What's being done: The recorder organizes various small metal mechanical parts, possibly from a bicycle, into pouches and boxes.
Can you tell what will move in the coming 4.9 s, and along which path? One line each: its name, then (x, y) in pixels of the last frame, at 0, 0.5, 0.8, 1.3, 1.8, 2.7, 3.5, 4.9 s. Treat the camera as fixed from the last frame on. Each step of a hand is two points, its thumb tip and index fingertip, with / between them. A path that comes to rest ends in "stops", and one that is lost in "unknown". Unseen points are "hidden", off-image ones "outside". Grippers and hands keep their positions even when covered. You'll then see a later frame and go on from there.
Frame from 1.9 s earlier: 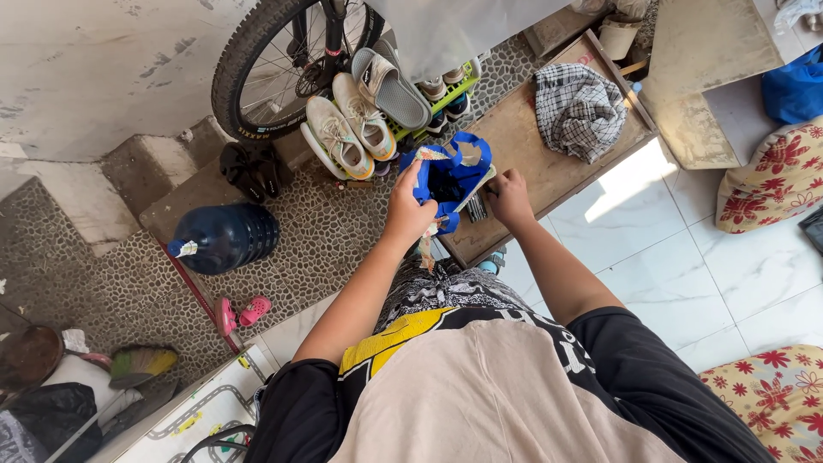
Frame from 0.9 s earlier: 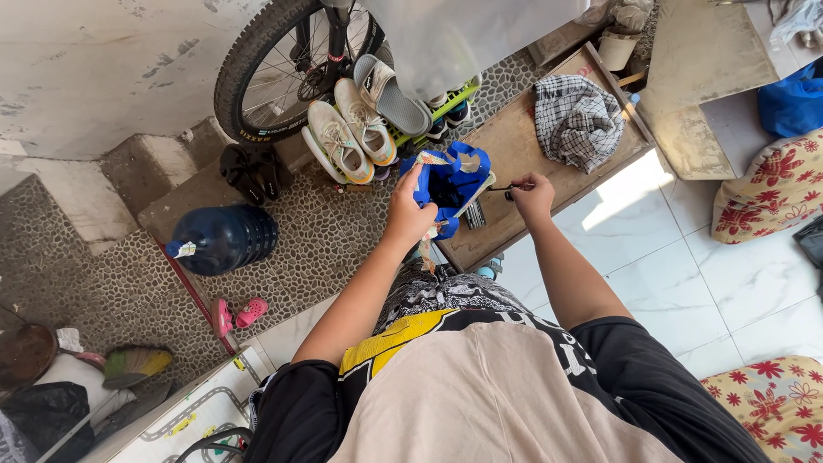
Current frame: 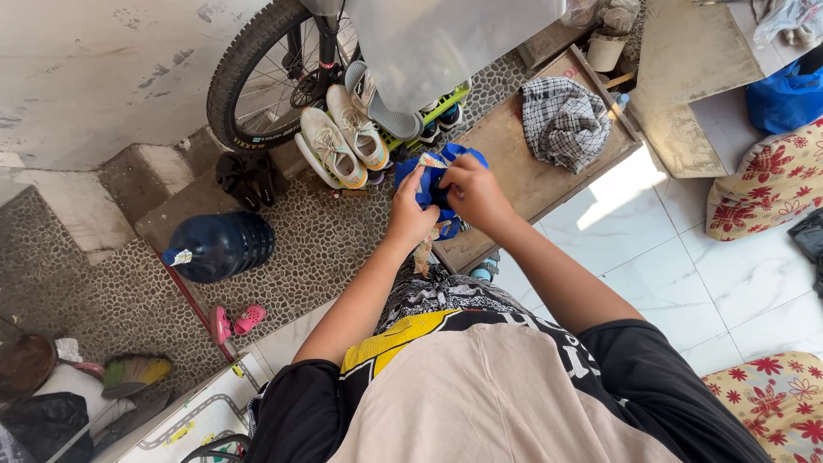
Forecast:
blue fabric bag: (441, 188) (441, 187) (442, 187) (446, 187) (451, 187) (489, 191) (466, 192) (458, 182)
checkered cloth: (564, 122) (564, 122) (564, 122) (564, 122) (564, 122) (534, 171) (505, 130) outside
folding metal multi-tool: (466, 215) (466, 215) (461, 217) (490, 183) hidden hidden hidden hidden
left hand: (431, 205)/(420, 167) (421, 205)/(412, 167) (422, 206)/(414, 166) (435, 209)/(425, 168) (439, 212)/(432, 166) (492, 194)/(463, 156) (482, 223)/(469, 200) (817, 233)/(821, 228)
right hand: (453, 189)/(445, 183) (478, 193)/(494, 170) (457, 224)/(459, 193) (500, 198)/(489, 172) (495, 165)/(498, 166) (548, 208)/(534, 190) (519, 167)/(500, 145) outside

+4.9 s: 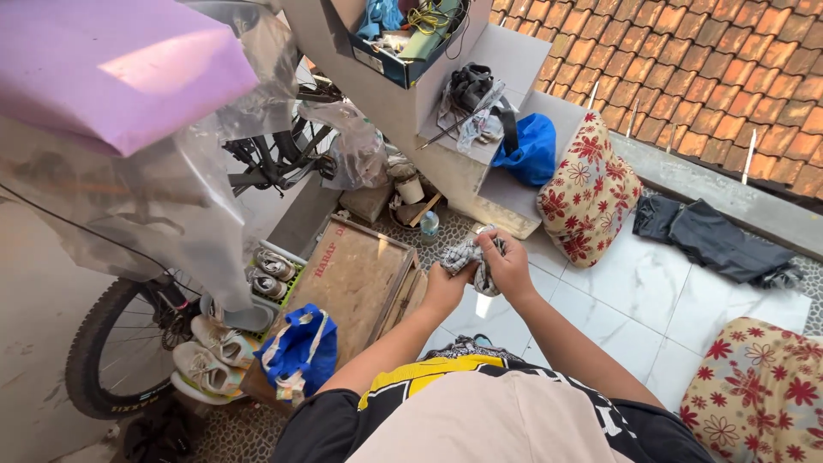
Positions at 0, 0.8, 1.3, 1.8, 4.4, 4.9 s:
checkered cloth: (471, 260) (514, 132) (504, 104) (486, 82) hidden hidden
long black rubber strip: (507, 129) (507, 129) (507, 129) (476, 113) outside outside
left hand: (475, 265)/(478, 260) (443, 123)/(443, 118) (458, 95)/(459, 96) (465, 88)/(463, 89) outside outside
right hand: (481, 239)/(477, 243) (514, 138)/(511, 126) (496, 99)/(503, 96) (490, 95)/(486, 84) outside unknown

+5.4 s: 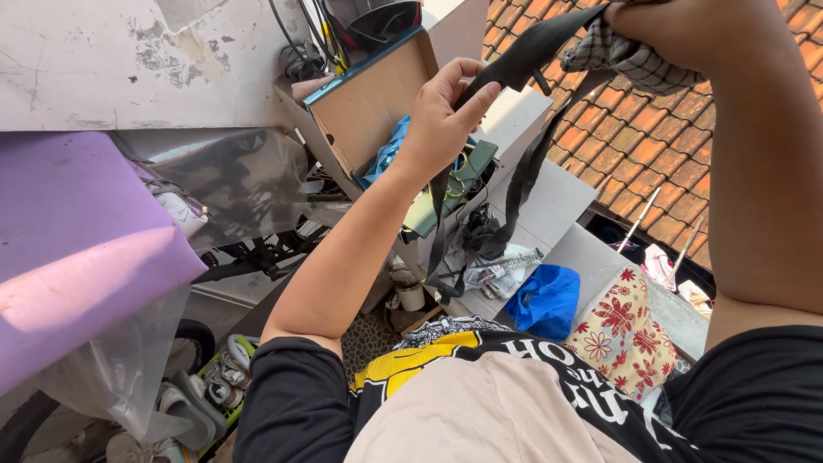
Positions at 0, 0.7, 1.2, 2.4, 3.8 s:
checkered cloth: (626, 58) (604, 78) (509, 127) (507, 144) (516, 148)
long black rubber strip: (521, 71) (502, 118) (468, 201) (538, 105) (493, 95)
left hand: (494, 83)/(494, 79) (496, 77)/(510, 84) (500, 67)/(517, 76) (432, 108)/(438, 121) (491, 41)/(507, 53)
right hand: (615, 20)/(634, 2) (596, 63)/(614, 30) (477, 146)/(498, 100) (466, 143)/(491, 106) (536, 143)/(543, 122)

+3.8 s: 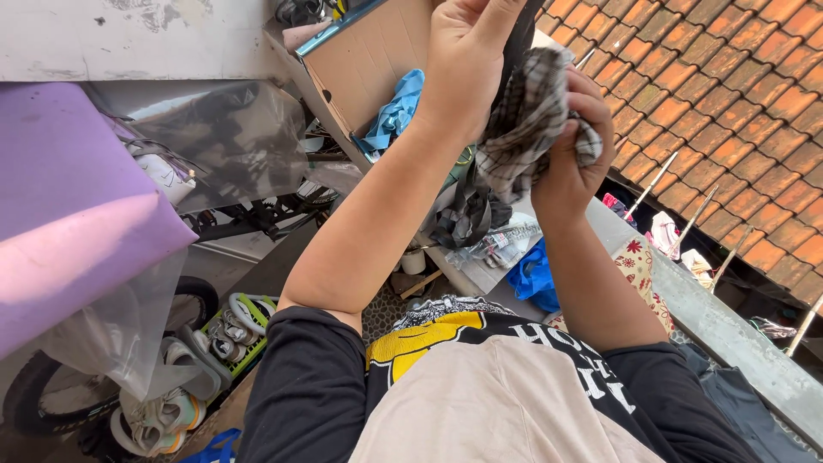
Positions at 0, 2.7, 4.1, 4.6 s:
checkered cloth: (534, 122) (476, 159) (436, 256) (490, 222)
long black rubber strip: (512, 58) (462, 128) (418, 145) (352, 159)
left hand: outside/(533, 5) outside/(464, 22) unknown
right hand: (558, 117)/(568, 92) (451, 147)/(467, 84) (412, 239)/(399, 191) (476, 203)/(467, 184)

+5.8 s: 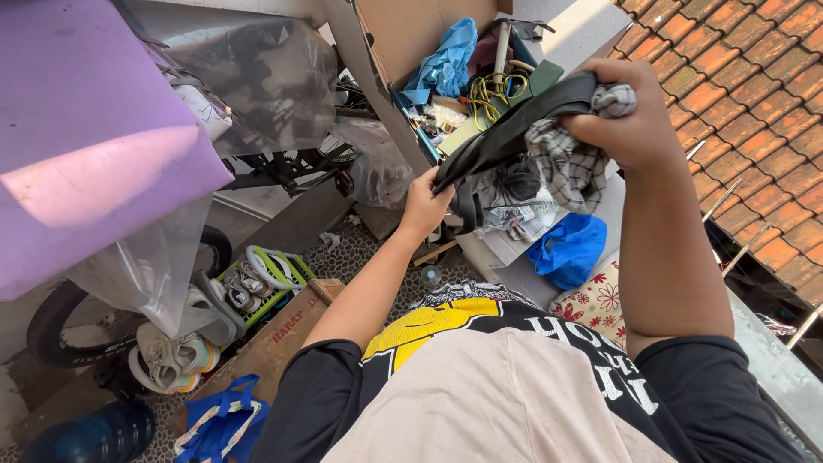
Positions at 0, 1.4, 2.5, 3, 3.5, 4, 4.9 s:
checkered cloth: (575, 152) (496, 165) (488, 178) (584, 173) (543, 180) (540, 182) (524, 187)
long black rubber strip: (502, 139) hidden (456, 153) (458, 178) (449, 190) (434, 196) (431, 216)
left hand: (451, 181)/(452, 175) (507, 154)/(504, 133) (485, 162)/(488, 147) (437, 153)/(447, 154) (432, 176)/(440, 176) (429, 185)/(429, 194) (422, 201)/(412, 208)
right hand: (565, 131)/(564, 108) (496, 181)/(522, 126) (486, 193)/(488, 155) (583, 171)/(586, 162) (534, 188)/(557, 183) (496, 222)/(497, 209) (460, 217)/(467, 210)

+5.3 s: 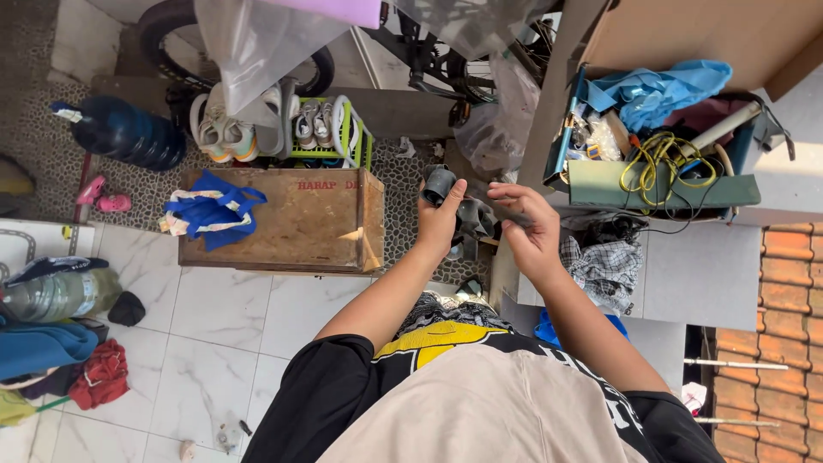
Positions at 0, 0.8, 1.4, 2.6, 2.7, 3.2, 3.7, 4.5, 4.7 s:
blue fabric bag: (212, 212) (212, 212) (212, 212) (212, 212) (212, 212) (212, 212) (210, 208) (231, 201) (226, 201)
long black rubber strip: (460, 206) (245, 234) (159, 240) (256, 196) (245, 190) (168, 186) (170, 195) (222, 212) (246, 232)
left hand: (461, 183)/(449, 178) (237, 221)/(242, 212) (104, 224)/(111, 209) (241, 207)/(238, 204) (239, 205)/(232, 204) (182, 213)/(164, 197) (124, 207)/(123, 200) (186, 234)/(180, 194) (184, 234)/(175, 191)
right hand: (505, 225)/(494, 210) (267, 280)/(253, 226) (202, 269)/(185, 217) (263, 168)/(254, 164) (255, 174)/(246, 158) (156, 204)/(164, 194) (159, 200)/(161, 188) (204, 218)/(218, 213) (228, 234)/(236, 226)

